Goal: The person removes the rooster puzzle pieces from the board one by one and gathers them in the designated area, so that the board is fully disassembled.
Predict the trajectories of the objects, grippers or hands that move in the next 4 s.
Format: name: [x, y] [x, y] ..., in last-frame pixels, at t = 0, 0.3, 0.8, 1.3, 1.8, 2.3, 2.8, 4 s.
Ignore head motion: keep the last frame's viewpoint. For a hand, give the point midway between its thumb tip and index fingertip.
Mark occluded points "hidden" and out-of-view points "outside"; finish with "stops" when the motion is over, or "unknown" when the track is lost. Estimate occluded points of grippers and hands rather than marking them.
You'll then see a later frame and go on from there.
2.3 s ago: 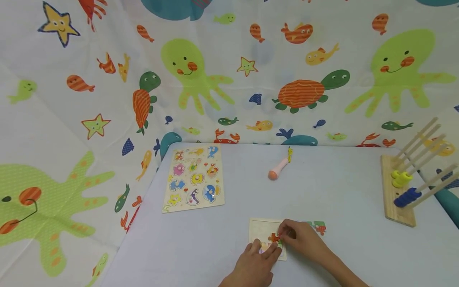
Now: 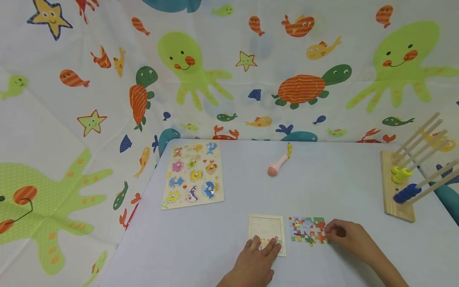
left hand: [273, 262] [273, 262] [273, 262] [274, 263] [271, 266] [272, 270] [269, 272] [267, 270]
right hand: [325, 237] [324, 237] [323, 235] [287, 231] [259, 241] stops

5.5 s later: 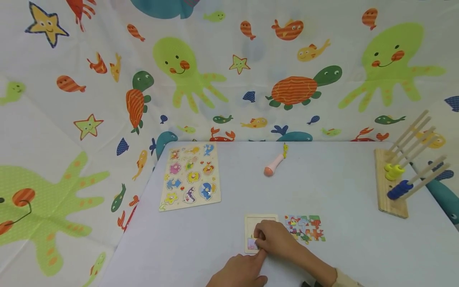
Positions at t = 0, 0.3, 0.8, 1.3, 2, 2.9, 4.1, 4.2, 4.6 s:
purple corner puzzle piece: [252, 243] [252, 245] [272, 233] [294, 249] [292, 248] [292, 249] hidden hidden hidden
right hand: [253, 243] [252, 244] [273, 234] [296, 249] [294, 249] [293, 249] [265, 241] stops

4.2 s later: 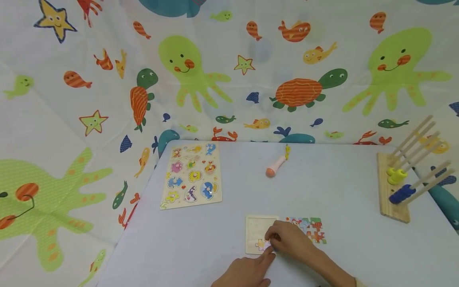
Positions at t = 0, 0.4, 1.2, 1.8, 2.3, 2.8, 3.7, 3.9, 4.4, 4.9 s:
yellow and purple puzzle piece: [263, 245] [263, 245] [262, 245] [263, 245] [288, 239] [307, 251] stops
right hand: [266, 242] [265, 242] [264, 243] [265, 244] [290, 238] [310, 251] stops

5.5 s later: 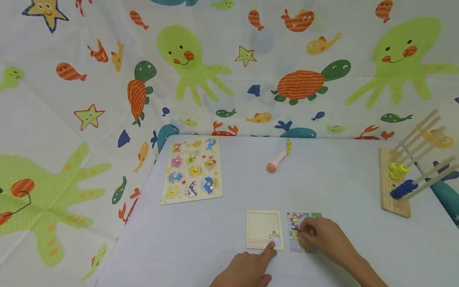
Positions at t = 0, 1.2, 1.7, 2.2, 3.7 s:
lavender and green puzzle piece: [275, 238] [275, 239] [275, 239] [315, 241] [323, 248]
left hand: [271, 267] [263, 234] stops
right hand: [298, 238] [275, 241] [277, 241] [314, 240] [325, 247]

